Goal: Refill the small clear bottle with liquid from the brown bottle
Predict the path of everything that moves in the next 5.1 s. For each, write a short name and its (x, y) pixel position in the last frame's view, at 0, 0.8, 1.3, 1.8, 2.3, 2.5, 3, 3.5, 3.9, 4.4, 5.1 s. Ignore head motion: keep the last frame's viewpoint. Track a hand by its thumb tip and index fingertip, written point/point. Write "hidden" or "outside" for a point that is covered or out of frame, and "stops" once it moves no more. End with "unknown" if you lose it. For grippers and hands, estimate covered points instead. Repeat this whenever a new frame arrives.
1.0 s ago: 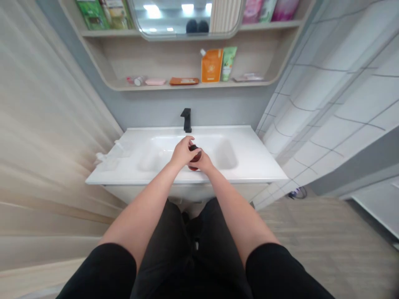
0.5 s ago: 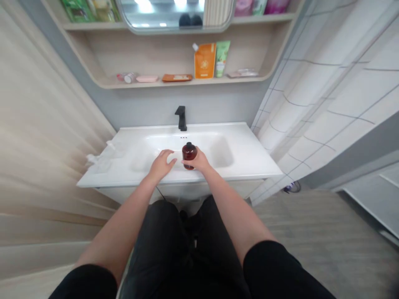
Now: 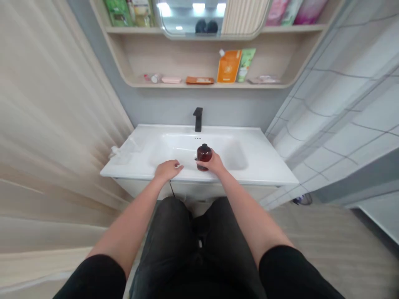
brown bottle with black cap: (204, 157) (137, 159) (138, 153) (134, 152) stops
small clear bottle: (123, 156) hidden hidden hidden (105, 156) (154, 152) (194, 159) (198, 159) stops
white pump top: (114, 151) (114, 151) (114, 152) (113, 153) (87, 155) (141, 149) (191, 154) (194, 156) stops
left hand: (184, 166)/(181, 166) (144, 159)/(126, 150) (138, 158)/(123, 146) (119, 157)/(117, 150) (103, 152)/(87, 149) (148, 152)/(138, 146) (196, 156)/(197, 150) (197, 158)/(196, 152) (199, 160)/(198, 148) (198, 157)/(197, 152) (196, 157)/(194, 156)
right hand: (197, 163)/(203, 151) (186, 169)/(186, 163) (188, 169)/(186, 166) (190, 165)/(189, 163) (191, 164)/(190, 163) (189, 166)/(190, 157) (188, 165)/(194, 157) (193, 167)/(196, 156) stops

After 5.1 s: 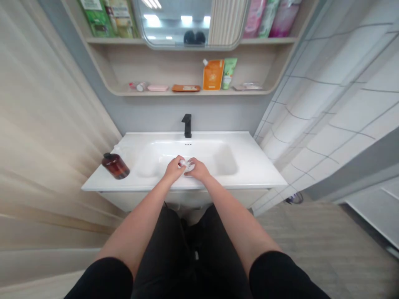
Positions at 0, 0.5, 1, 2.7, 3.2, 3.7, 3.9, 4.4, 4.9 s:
brown bottle with black cap: (116, 165) (116, 165) (116, 165) (116, 165) (116, 165) (116, 165) (118, 168) (130, 167) hidden
small clear bottle: (188, 167) (189, 167) (189, 166) (193, 161) (192, 162) (192, 162) (192, 161) (256, 161) (259, 164)
white pump top: (183, 164) (184, 163) (173, 159) (107, 175) (103, 175) (105, 175) stops
left hand: (185, 165)/(184, 163) (185, 164)/(184, 162) (177, 157)/(176, 159) (110, 177)/(106, 174) (107, 177)/(101, 175) (97, 156)/(92, 152) (124, 160)/(113, 152) (143, 162)/(127, 158) unknown
right hand: (185, 175)/(187, 163) (185, 173)/(188, 162) (185, 173)/(190, 161) (188, 166)/(197, 160) (188, 166)/(197, 160) (188, 166)/(197, 160) (188, 164)/(197, 158) (244, 160)/(257, 157) (250, 162)/(268, 159)

